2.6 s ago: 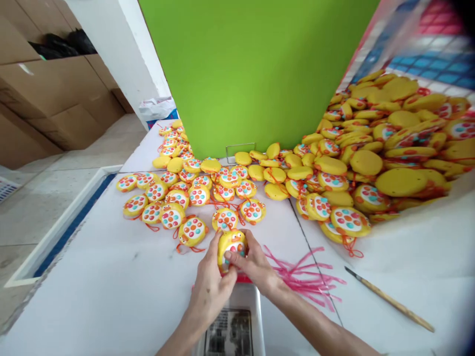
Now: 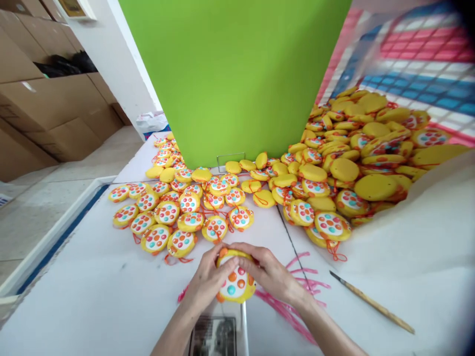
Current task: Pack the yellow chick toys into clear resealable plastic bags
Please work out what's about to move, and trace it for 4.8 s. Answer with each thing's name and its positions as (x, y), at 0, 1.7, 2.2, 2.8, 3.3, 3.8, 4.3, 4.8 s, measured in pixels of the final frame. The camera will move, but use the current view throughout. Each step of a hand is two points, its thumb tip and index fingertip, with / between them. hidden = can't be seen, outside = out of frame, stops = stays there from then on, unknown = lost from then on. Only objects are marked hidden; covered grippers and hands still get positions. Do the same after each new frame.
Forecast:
yellow chick toy: (236, 277) (188, 203) (212, 213) stops
yellow chick toy: hidden hidden hidden (230, 219) (228, 254) (233, 263) (229, 264) (225, 267)
left hand: (235, 255)/(234, 246) (186, 228)/(186, 222) unknown
right hand: (239, 255)/(228, 242) (257, 250)/(255, 245) (253, 172)/(253, 168) (240, 228)/(234, 214) (245, 252)/(239, 238) (249, 252)/(242, 241) (242, 266)/(237, 252) (239, 266)/(234, 263)

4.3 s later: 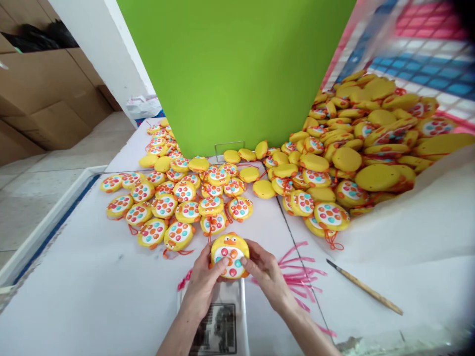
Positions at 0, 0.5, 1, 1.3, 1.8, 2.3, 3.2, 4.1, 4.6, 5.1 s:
yellow chick toy: (229, 256) (225, 258) (196, 198) stops
yellow chick toy: (263, 189) (263, 189) (261, 185) (253, 189) (232, 238) (236, 245) (181, 201) (149, 190) stops
yellow chick toy: hidden hidden hidden hidden (271, 190) (271, 190) (271, 190) (234, 237) (234, 248) (223, 244)
left hand: (231, 256)/(226, 242) (231, 253)/(221, 243) (203, 237)/(203, 231) (219, 246)/(218, 244) (224, 237)/(221, 228) (231, 252)/(228, 240) (185, 219)/(192, 214) (227, 231)/(227, 225) (241, 258)/(225, 233) (219, 241)/(215, 229)
right hand: (242, 257)/(237, 243) (238, 257)/(233, 253) (263, 192)/(257, 182) (260, 189)/(254, 185) (242, 239)/(239, 226) (245, 247)/(244, 229) (265, 212)/(261, 200) (260, 234)/(252, 220) (246, 246)/(243, 243) (248, 241)/(243, 234)

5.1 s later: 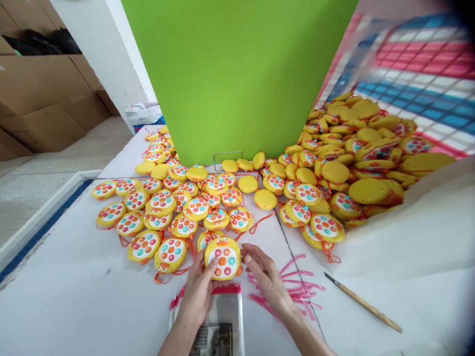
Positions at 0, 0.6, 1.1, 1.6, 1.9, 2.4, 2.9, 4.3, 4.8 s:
yellow chick toy: (223, 258) (171, 204) stops
yellow chick toy: (265, 199) (262, 194) (234, 244) (230, 265) (231, 272) (231, 270) (234, 271) (242, 271) (242, 278)
left hand: (218, 254)/(213, 241) (199, 253)/(199, 246) (228, 251)/(224, 238) unknown
right hand: (248, 254)/(242, 246) (266, 198)/(264, 188) (245, 246)/(241, 232) (245, 254)/(237, 242) (237, 262)/(232, 249) (243, 267)/(237, 249) (244, 268)/(239, 250) (257, 268)/(254, 248) (248, 270)/(245, 260)

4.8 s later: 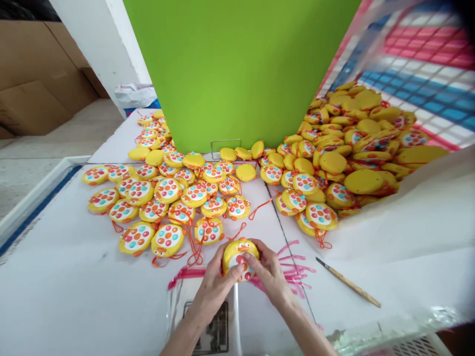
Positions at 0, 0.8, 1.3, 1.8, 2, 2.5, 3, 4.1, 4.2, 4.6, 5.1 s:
yellow chick toy: (240, 259) (236, 263) (236, 260) (238, 264) (237, 264) (256, 245) (263, 222) (231, 262) (231, 264) (235, 266) (233, 268)
left hand: (242, 263)/(239, 244) (236, 264)/(233, 244) (234, 259)/(232, 240) (235, 267)/(233, 244) (235, 269)/(233, 245) (232, 255)/(249, 257) (230, 262)/(242, 265) (234, 268)/(227, 243) (234, 268)/(226, 244) (235, 273)/(229, 244) (234, 277)/(227, 247)
right hand: (245, 254)/(242, 245) (246, 255)/(240, 246) (235, 272)/(245, 241) (244, 256)/(240, 247) (252, 256)/(244, 244) (245, 258)/(264, 219) (257, 227)/(256, 212) (242, 252)/(235, 243) (242, 254)/(236, 243) (239, 255)/(236, 248) (233, 271)/(234, 246)

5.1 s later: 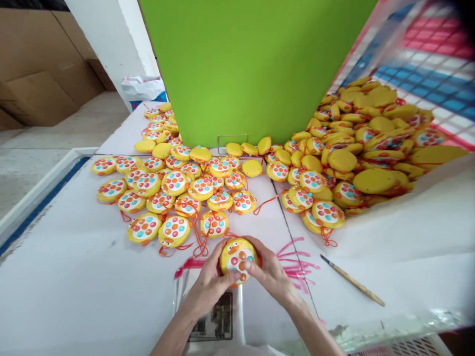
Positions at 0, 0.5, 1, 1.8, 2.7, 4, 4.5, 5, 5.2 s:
yellow chick toy: (239, 260) (236, 255) (239, 264) (236, 270) (237, 341) (174, 225) (165, 205) stops
yellow chick toy: (301, 197) (301, 197) (301, 197) (301, 197) (301, 197) (301, 197) (301, 197) (294, 195) (256, 218)
left hand: (240, 269)/(233, 240) (235, 260)/(226, 233) (238, 271)/(232, 241) (235, 278)/(227, 246) outside/(227, 296) (174, 221)/(170, 216) unknown
right hand: (240, 263)/(240, 239) (238, 274)/(245, 236) (247, 250)/(242, 241) (250, 262)/(244, 248) (241, 339)/(237, 312) (252, 254)/(248, 243) (304, 212)/(304, 200) (299, 204)/(295, 186) (270, 230)/(255, 211)

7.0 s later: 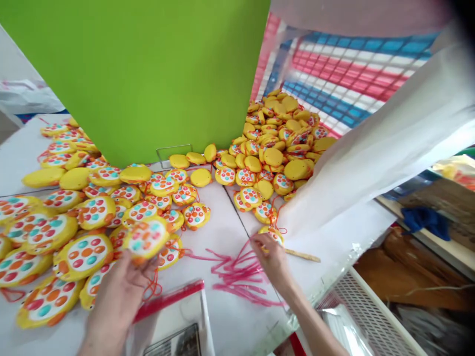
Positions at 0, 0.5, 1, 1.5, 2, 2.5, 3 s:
yellow chick toy: (145, 238) (122, 264) stops
yellow chick toy: (271, 236) (248, 246) (199, 272) (195, 274) (105, 225) (100, 220) (100, 220)
yellow chick toy: (251, 196) (251, 196) (251, 196) (251, 196) (251, 196) (249, 194) (202, 251)
left hand: (141, 249)/(147, 241) (203, 261)/(207, 253) (195, 262)/(197, 253) (206, 282)/(188, 253) (109, 250)/(122, 240) (159, 265)/(158, 254) (196, 249)/(196, 238)
right hand: (251, 244)/(248, 241) (248, 242)/(242, 241) (223, 261)/(215, 258) (209, 265)/(206, 268) (246, 225)/(244, 221) (254, 198)/(251, 196) (217, 259)/(211, 245)

